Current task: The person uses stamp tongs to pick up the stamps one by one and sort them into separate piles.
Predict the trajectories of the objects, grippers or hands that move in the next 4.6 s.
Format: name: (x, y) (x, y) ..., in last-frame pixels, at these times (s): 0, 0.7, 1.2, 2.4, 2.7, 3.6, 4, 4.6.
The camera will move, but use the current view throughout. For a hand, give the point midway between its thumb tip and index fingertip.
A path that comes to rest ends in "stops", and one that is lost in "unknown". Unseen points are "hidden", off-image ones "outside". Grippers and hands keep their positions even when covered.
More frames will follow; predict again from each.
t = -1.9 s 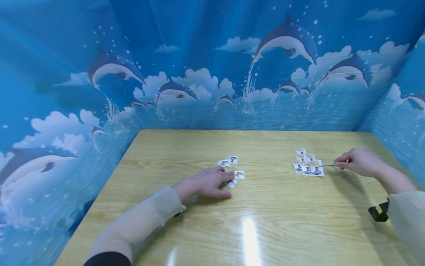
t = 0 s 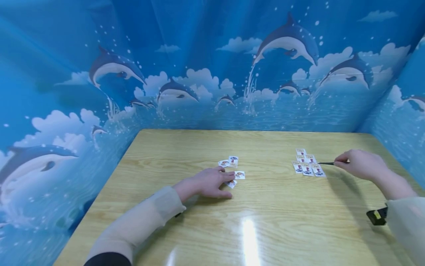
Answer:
metal stamp tongs: hidden (269, 166) (252, 166) (250, 168) (251, 169) (256, 171) stops

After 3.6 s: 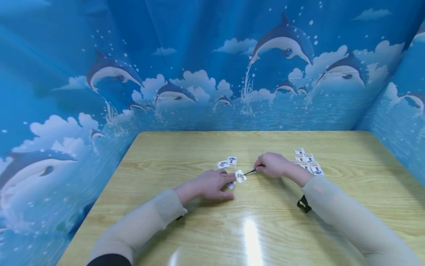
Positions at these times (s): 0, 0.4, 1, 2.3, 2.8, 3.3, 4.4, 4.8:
metal stamp tongs: (254, 171) (253, 171) (253, 172) (257, 173) (257, 173) (258, 172) (262, 153) (263, 153)
white stamp with orange figure: (240, 176) (239, 178) (239, 179) (242, 176) (242, 175) (243, 173) (249, 154) (248, 154)
left hand: (236, 187) (237, 186) (237, 186) (238, 186) (232, 187) (228, 191) (228, 191) unknown
right hand: (255, 170) (255, 171) (254, 172) (258, 173) (259, 172) (259, 170) (264, 153) (265, 154)

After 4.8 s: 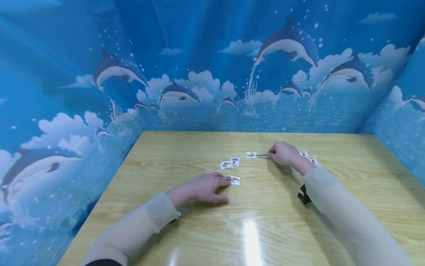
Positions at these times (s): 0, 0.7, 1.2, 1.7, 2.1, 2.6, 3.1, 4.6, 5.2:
metal stamp tongs: (266, 154) (253, 168) (245, 171) (245, 172) (245, 172) (248, 177) (247, 174) (249, 179) (251, 176)
right hand: (268, 155) (254, 168) (245, 171) (245, 171) (246, 172) (249, 176) (248, 174) (250, 179) (252, 175)

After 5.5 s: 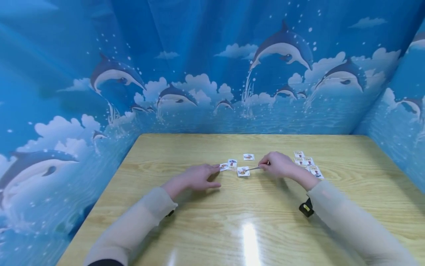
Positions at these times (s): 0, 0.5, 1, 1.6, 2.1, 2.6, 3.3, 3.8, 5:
metal stamp tongs: (258, 168) (271, 156) (269, 156) (268, 156) (272, 152) (244, 157) (232, 159) (233, 160) (237, 162)
white stamp with orange figure: (243, 171) (256, 159) stops
right hand: (259, 166) (272, 156) (271, 155) (269, 155) (272, 152) (246, 156) (234, 156) (234, 157) (237, 162)

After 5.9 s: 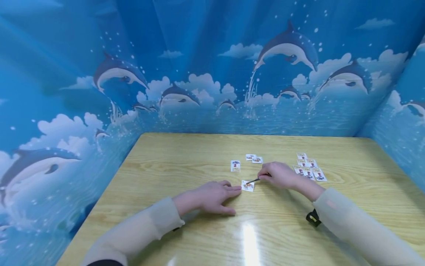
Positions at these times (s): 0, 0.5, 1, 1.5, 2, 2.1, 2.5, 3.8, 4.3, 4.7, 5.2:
metal stamp tongs: (258, 180) (259, 180) (262, 183) (263, 186) (258, 183) (258, 182) (260, 187) (260, 183) (261, 186) (261, 187) (266, 174)
left hand: (240, 202) (241, 201) (241, 201) (242, 201) (242, 201) (242, 201) (242, 200) (243, 200) (243, 200) (243, 199) (235, 182)
right hand: (258, 179) (260, 181) (263, 183) (263, 186) (259, 183) (259, 183) (260, 187) (261, 183) (261, 186) (262, 187) (267, 174)

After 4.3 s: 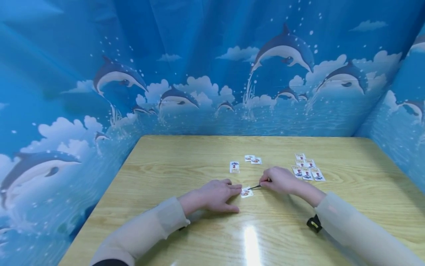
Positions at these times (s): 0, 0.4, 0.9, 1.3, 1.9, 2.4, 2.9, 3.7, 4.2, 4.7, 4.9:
metal stamp tongs: (260, 186) (260, 187) (265, 174) (265, 161) (262, 158) (263, 157) (256, 159) (244, 158) (245, 160) stops
white stamp with orange figure: (246, 192) (246, 193) (250, 180) (251, 165) (249, 162) stops
left hand: (242, 200) (242, 199) (234, 183) stops
right hand: (260, 187) (261, 187) (266, 174) (266, 160) (262, 157) (264, 157) (257, 158) (245, 156) (246, 158) stops

